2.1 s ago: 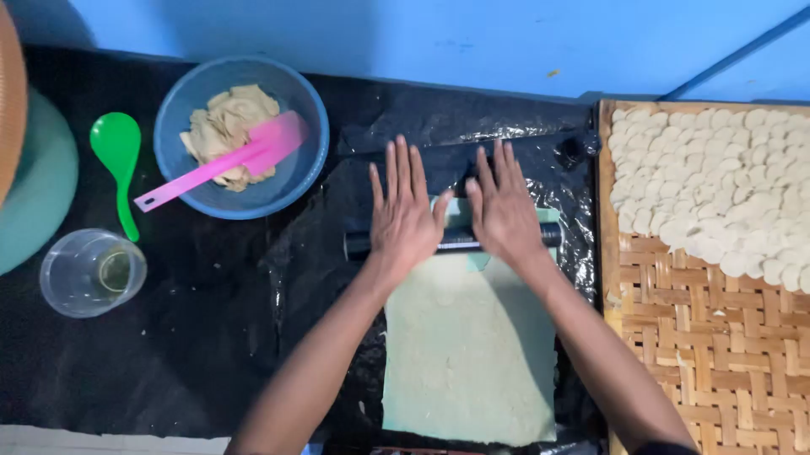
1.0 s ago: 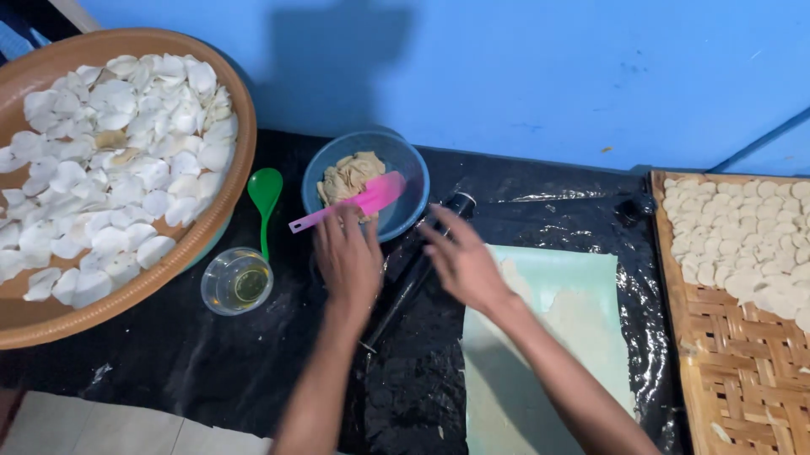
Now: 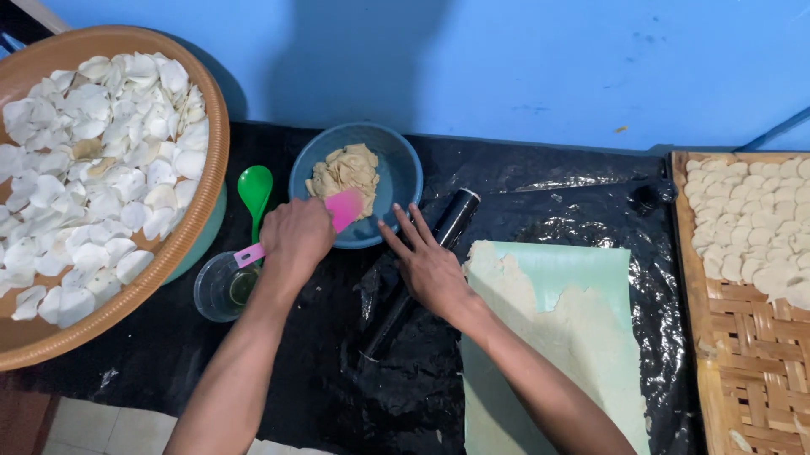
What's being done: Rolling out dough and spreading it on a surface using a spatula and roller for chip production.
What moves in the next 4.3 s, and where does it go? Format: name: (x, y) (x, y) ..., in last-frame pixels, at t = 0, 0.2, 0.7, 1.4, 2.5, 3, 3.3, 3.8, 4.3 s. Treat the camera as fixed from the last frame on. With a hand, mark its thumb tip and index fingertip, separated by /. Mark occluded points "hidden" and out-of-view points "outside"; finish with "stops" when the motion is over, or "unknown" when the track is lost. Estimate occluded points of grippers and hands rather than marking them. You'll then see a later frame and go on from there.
black rolling pin: (419, 276) (419, 276) (419, 276) (419, 276) (416, 253) (473, 260) (474, 258) (476, 265) (476, 285)
pink spatula: (304, 229) (300, 224) (340, 186) (331, 219) (312, 189) stops
small dough lump: hidden hidden hidden (406, 191) hidden (473, 241) hidden hidden hidden
left hand: (327, 217)/(319, 221) (319, 213)/(316, 213) (362, 191)/(357, 185) (352, 207)/(349, 205) (420, 287)/(400, 253) (468, 274)/(477, 241) (481, 278)/(479, 231) (484, 282)/(465, 237) (492, 320)/(467, 270)
right hand: (404, 264)/(379, 219) (407, 262)/(380, 218) (414, 265)/(380, 218) (407, 207)/(418, 185) (503, 281)/(489, 263) (529, 248)/(529, 220) (517, 254)/(530, 211) (515, 257)/(526, 214) (517, 287)/(528, 244)

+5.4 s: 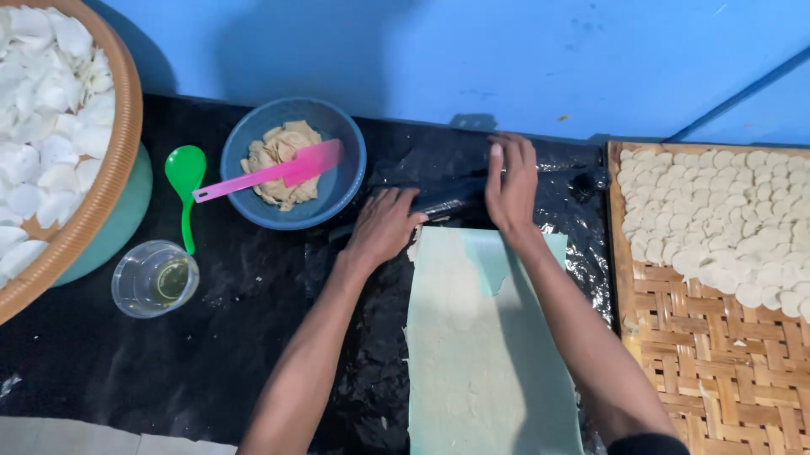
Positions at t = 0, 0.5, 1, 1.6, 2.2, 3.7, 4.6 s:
black rolling pin: (433, 205) (406, 206) (390, 201) (387, 205) (387, 205) (388, 230) (397, 228)
left hand: (424, 217)/(417, 191) (409, 224)/(385, 190) (390, 219)/(373, 204) (389, 222)/(369, 208) (386, 219)/(367, 204) (377, 234)/(378, 235) (400, 246)/(382, 223)
right hand: (495, 149)/(494, 142) (440, 208)/(440, 199) (416, 238)/(420, 228) (414, 239)/(420, 231) (409, 252)/(411, 245) (444, 251)/(449, 246) (442, 255)/(438, 238)

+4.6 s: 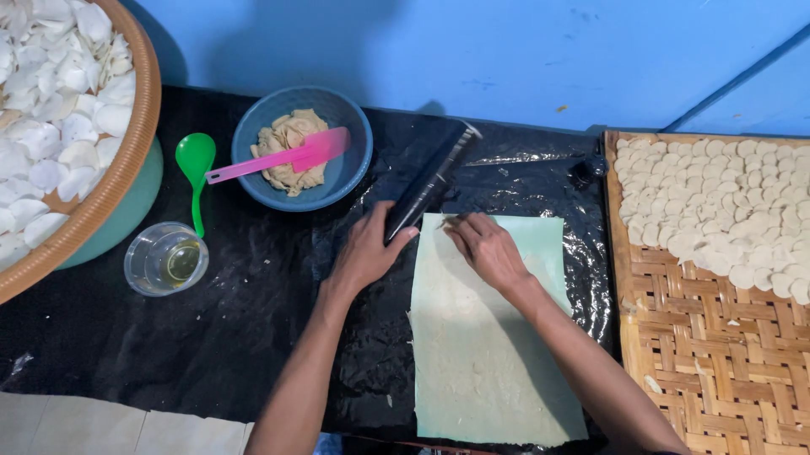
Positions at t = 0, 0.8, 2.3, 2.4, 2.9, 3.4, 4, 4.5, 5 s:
black rolling pin: (408, 210) (442, 215) (440, 203) (442, 199) (432, 187) (462, 204) (398, 242) stops
thin dough scrap: hidden hidden hidden hidden (447, 194) (473, 213) (515, 281) (491, 281) (495, 289)
left hand: (411, 226)/(392, 206) (440, 232)/(439, 187) (447, 177)/(423, 147) (449, 174)/(426, 143) (426, 192)/(410, 183) (453, 220)/(439, 216) (381, 249)/(394, 263) stops
right hand: (451, 236)/(447, 220) (473, 200)/(483, 166) (468, 157)/(480, 130) (472, 148)/(484, 125) (524, 150)/(513, 144) (488, 210)/(489, 200) (518, 280)/(515, 273) (501, 283)/(499, 276) (509, 299)/(501, 285)

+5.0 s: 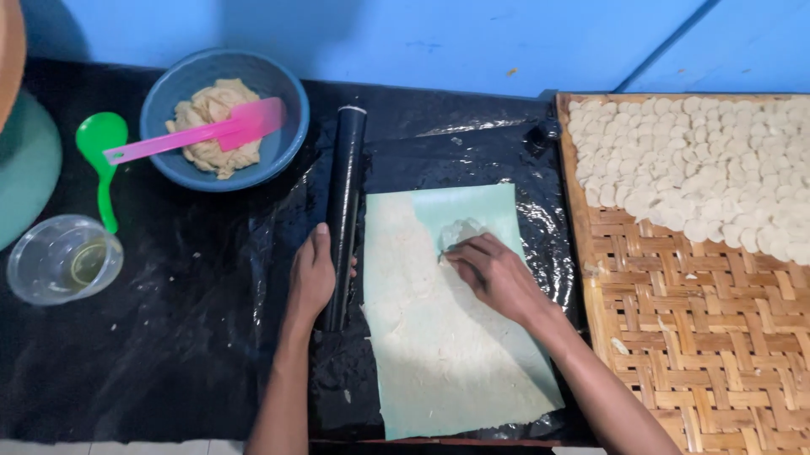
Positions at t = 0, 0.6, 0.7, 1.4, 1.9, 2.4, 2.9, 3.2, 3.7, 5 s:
black rolling pin: (342, 217) (409, 228) (416, 236) (424, 250) (426, 273) (416, 215) (382, 219) (344, 200) (326, 208) (326, 208)
pink spatula: (199, 134) (199, 134) (199, 134) (199, 134) (199, 134) (199, 134) (199, 134) (199, 134) (204, 143) (221, 154)
left hand: (323, 225)/(345, 241) (396, 249)/(376, 220) (409, 258)/(398, 222) (443, 262)/(414, 214) (445, 295)/(421, 246) (431, 182)/(401, 137) (392, 237)/(378, 202) (347, 215)/(333, 183) (190, 135)/(190, 129) (244, 147)/(243, 152)
right hand: (459, 268)/(450, 255) (492, 255)/(488, 244) (505, 241)/(503, 229) (478, 231)/(488, 186) (479, 265)/(493, 219) (462, 155)/(480, 118) (442, 179)/(449, 148) (358, 179)/(357, 162) (315, 184)/(294, 132) (318, 186)/(285, 136)

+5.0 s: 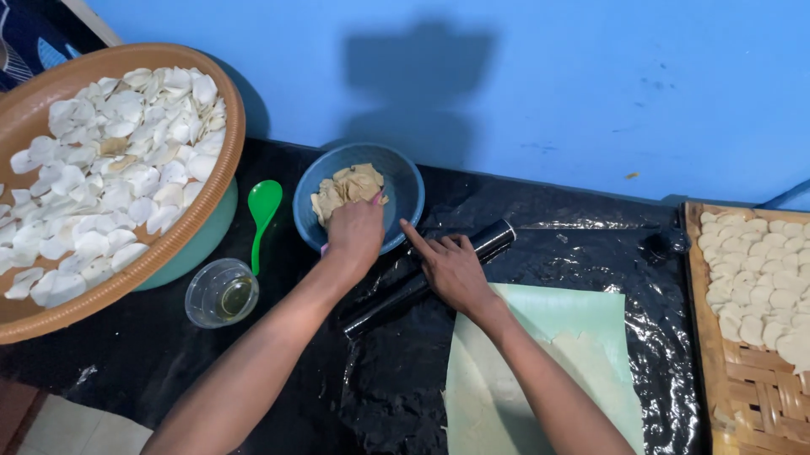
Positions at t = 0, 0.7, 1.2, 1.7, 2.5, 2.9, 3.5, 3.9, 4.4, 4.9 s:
black rolling pin: (429, 279) (429, 279) (429, 279) (429, 279) (429, 279) (446, 283) (437, 275) (459, 284) (486, 337) (488, 352)
small dough lump: hidden hidden (391, 212) (404, 212) (459, 246) (490, 265) (522, 339) (525, 341) hidden hidden
left hand: (371, 220)/(369, 224) (344, 222)/(347, 221) (343, 222)/(344, 218) (355, 233)/(357, 226) (372, 243)/(364, 217) (432, 313)/(422, 285) (442, 295)/(428, 261) (446, 313)/(433, 278) (478, 350)/(490, 317) (512, 375)/(491, 315)
right hand: (425, 262)/(405, 218) (424, 265)/(406, 218) (425, 265)/(404, 219) (422, 248)/(409, 215) (407, 274)/(417, 272) (489, 267)/(498, 265) (543, 361)/(528, 349) (566, 378)/(543, 342) (560, 357)/(565, 318) (562, 375)/(570, 327)

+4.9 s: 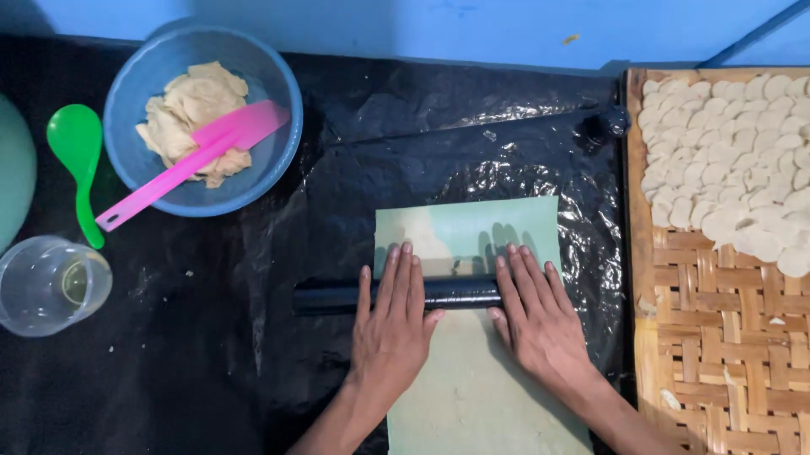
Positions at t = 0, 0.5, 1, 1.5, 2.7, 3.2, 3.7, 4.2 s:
black rolling pin: (415, 294) (412, 244) (419, 306) (409, 251) (421, 221) (424, 221) (418, 229) (422, 205)
left hand: (442, 318)/(414, 258) (440, 195)/(406, 140) (439, 332)/(420, 277) (447, 218)/(417, 160) (458, 186)/(430, 131) (459, 183)/(431, 134) (459, 214)/(430, 163) (444, 164)/(399, 117)
right hand: (495, 308)/(503, 256) (481, 205)/(494, 157) (482, 336)/(503, 283) (474, 214)/(494, 166) (559, 373)/(634, 312) unknown

